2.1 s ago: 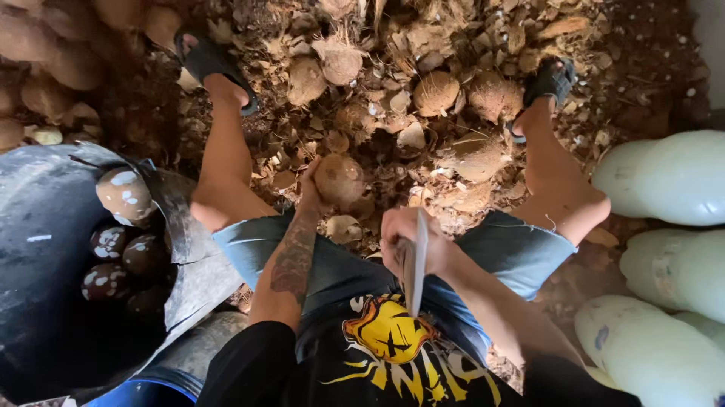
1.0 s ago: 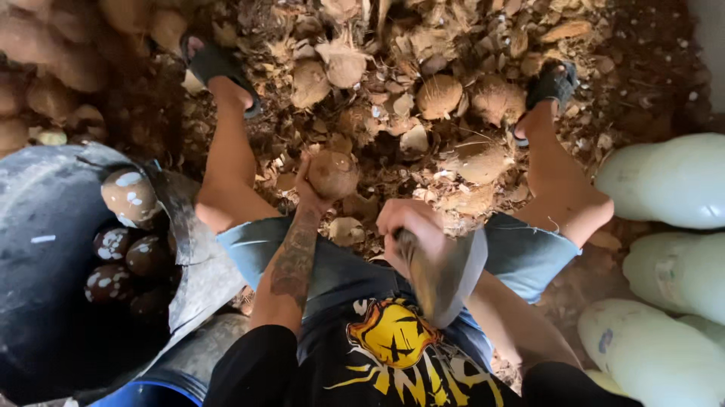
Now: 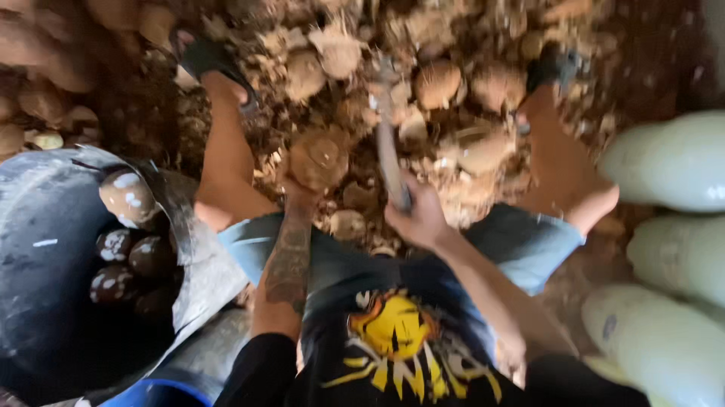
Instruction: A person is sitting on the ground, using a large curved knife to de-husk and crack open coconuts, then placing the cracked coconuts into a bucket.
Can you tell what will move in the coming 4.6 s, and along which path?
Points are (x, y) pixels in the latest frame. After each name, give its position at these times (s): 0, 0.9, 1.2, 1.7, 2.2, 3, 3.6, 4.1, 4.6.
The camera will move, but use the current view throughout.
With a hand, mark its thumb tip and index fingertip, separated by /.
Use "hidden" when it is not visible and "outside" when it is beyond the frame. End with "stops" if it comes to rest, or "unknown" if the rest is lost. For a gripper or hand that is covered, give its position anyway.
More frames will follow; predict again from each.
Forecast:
large curved knife: (387, 153) (366, 184) (427, 165) (382, 147) (384, 152) (439, 246) (371, 215) (373, 171) (397, 137)
left hand: (286, 148)/(311, 139) (308, 150)/(312, 142) (291, 152)/(305, 139) (290, 149)/(307, 140) (281, 154)/(300, 141) (296, 147)/(318, 141) (299, 150)/(323, 146) (298, 146)/(322, 143) (290, 150)/(315, 144)
right hand: (387, 207)/(389, 208) (372, 224)/(370, 215) (388, 203)/(389, 206) (384, 215)/(380, 196) (385, 214)/(388, 216) (380, 217)/(386, 216) (366, 239)/(368, 238) (384, 223)/(389, 218) (400, 206)/(405, 200)

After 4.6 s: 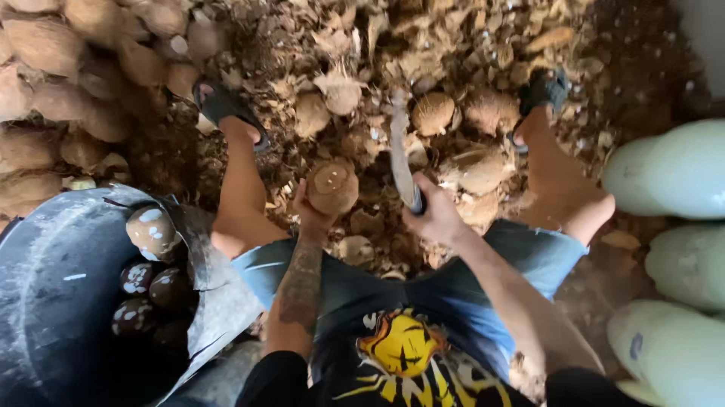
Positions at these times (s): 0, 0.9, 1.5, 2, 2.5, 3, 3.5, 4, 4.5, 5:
large curved knife: (400, 158) (382, 204) (386, 208) (370, 199) (397, 226) (477, 275) (464, 207) (409, 193) (379, 171) (394, 197)
left hand: (302, 177)/(325, 171) (311, 177)/(333, 172) (312, 177)/(332, 172) (308, 181)/(328, 178) (313, 181)/(330, 174) (317, 177)/(331, 177) (314, 180)/(327, 178) (313, 179)/(330, 176) (318, 177)/(343, 177) (309, 186)/(325, 179)
right hand: (406, 223)/(411, 217) (400, 249)/(397, 244) (393, 245)/(398, 247) (395, 241)/(397, 248) (391, 242)/(393, 244) (396, 233)/(391, 230) (397, 219)/(398, 225) (401, 228)/(411, 217) (394, 233)/(390, 227) (399, 246)/(405, 242)

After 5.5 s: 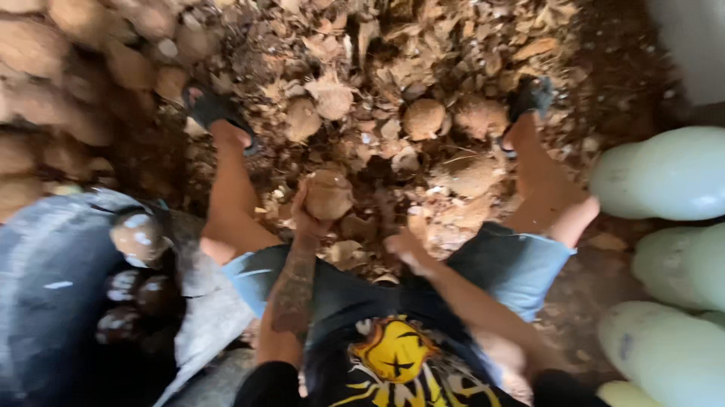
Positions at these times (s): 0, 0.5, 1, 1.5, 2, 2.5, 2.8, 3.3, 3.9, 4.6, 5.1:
brown coconut: (328, 193) (325, 193) (327, 195) (331, 199) (324, 199) (322, 199) (322, 198) (331, 203) (332, 207) stops
large curved knife: (387, 209) (357, 207) (362, 222) (408, 274) (446, 284) (430, 263) (378, 202) (380, 212) (361, 207) (364, 228) (359, 267)
left hand: (302, 186)/(321, 177) (303, 183)/(321, 177) (300, 181)/(324, 179) (307, 181)/(328, 183) (299, 186)/(317, 184) (297, 186)/(316, 184) (298, 186)/(314, 183) (312, 187)/(328, 187) (314, 195)/(326, 199) (319, 186)/(333, 189) (322, 185)/(335, 189)
right hand: (380, 247)/(386, 249) (375, 252)/(373, 247) (374, 249)/(378, 246) (383, 245)/(382, 245) (383, 251)/(386, 254) (389, 245)/(391, 249) (380, 250)/(384, 249) (389, 254)/(389, 245) (385, 258)/(388, 260) (389, 261)/(392, 256) (398, 270)/(389, 258)

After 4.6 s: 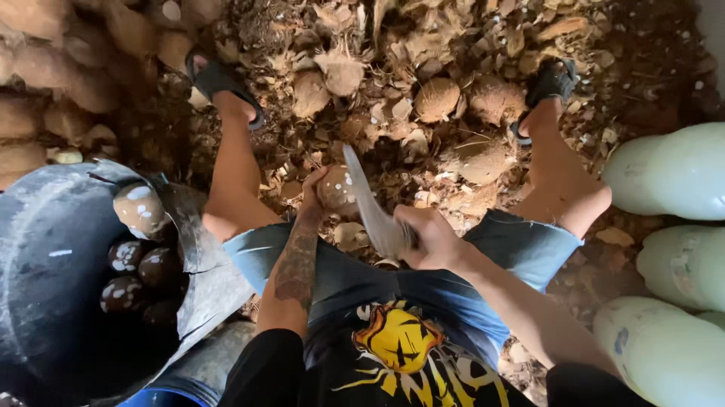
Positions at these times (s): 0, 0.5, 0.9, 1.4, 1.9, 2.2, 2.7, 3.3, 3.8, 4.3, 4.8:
brown coconut: (339, 189) (342, 186) (339, 178) (327, 168) (327, 166) (328, 165) (331, 172) (335, 172) (333, 174) (328, 170) (325, 165)
large curved knife: (370, 209) (363, 248) (370, 179) (383, 192) (364, 187) (407, 190) (383, 163) (412, 227) (413, 185) (388, 173) (381, 154)
left hand: (326, 163)/(340, 166) (329, 162)/(343, 166) (312, 162)/(339, 157) (300, 160)/(317, 149) (308, 159)/(316, 153) (307, 162)/(315, 151) (311, 156)/(327, 154) (310, 161)/(330, 155) (306, 155)/(329, 153) (302, 157)/(326, 151) (301, 163)/(317, 159)
right hand: (394, 244)/(398, 239) (403, 253)/(394, 240) (389, 236)/(385, 224) (378, 230)/(382, 240) (367, 234)/(373, 238) (379, 227)/(378, 219) (386, 224)/(382, 223) (380, 229)/(377, 228) (393, 219)/(395, 213) (389, 220)/(388, 218) (388, 227)/(386, 215)

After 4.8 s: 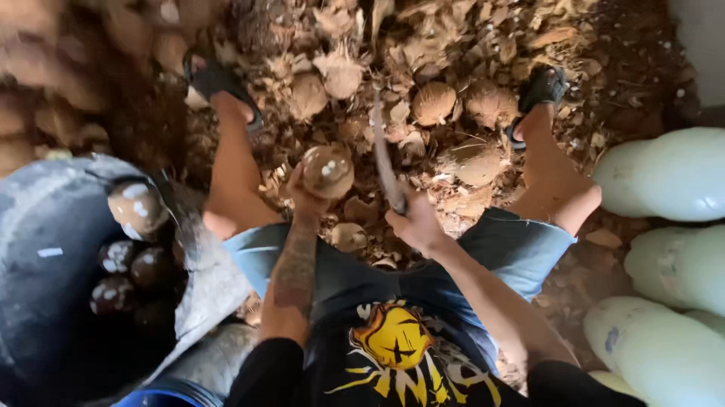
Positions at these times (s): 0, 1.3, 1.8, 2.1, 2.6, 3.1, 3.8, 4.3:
brown coconut: (326, 171) (336, 176) (336, 179) (331, 181) (333, 186) (330, 183) (336, 181) (338, 190)
large curved knife: (383, 158) (365, 190) (375, 195) (405, 193) (387, 157) (362, 185) (435, 199) (388, 179)
left hand: (302, 169)/(319, 165) (318, 154)/(321, 157) (316, 163)/(337, 163) (304, 166)/(329, 165) (301, 164)/(323, 159) (312, 168)/(326, 165) (311, 160)/(326, 159) (313, 170)/(329, 168)
right hand: (390, 230)/(388, 218) (387, 243)/(388, 245) (388, 238)/(387, 240) (393, 224)/(392, 225) (395, 213)/(393, 206) (382, 236)/(381, 235) (400, 209)/(399, 211) (391, 224)/(392, 230)

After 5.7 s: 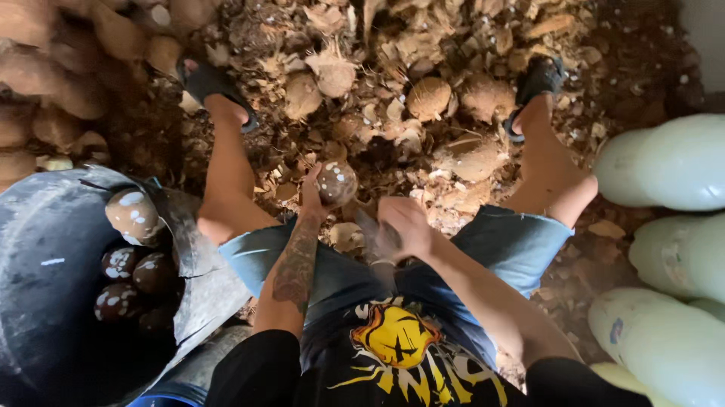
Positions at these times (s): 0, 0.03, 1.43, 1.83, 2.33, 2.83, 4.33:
brown coconut: (335, 182) (339, 184) (321, 169) (320, 173) (325, 178) (325, 185) (322, 177)
large curved knife: (377, 243) (356, 219) (371, 155) (388, 189) (370, 202) (350, 201) (417, 243)
left hand: (319, 159)/(331, 167) (320, 158)/(331, 166) (291, 170)/(308, 163) (288, 158)/(309, 151) (298, 168)/(317, 161) (297, 171)/(322, 170) (292, 167)/(314, 159)
right hand: (367, 251)/(371, 225) (373, 247)/(375, 229) (384, 216)/(392, 226) (383, 231)/(390, 233) (380, 245)/(382, 246) (369, 248)/(376, 233) (398, 232)/(398, 234)

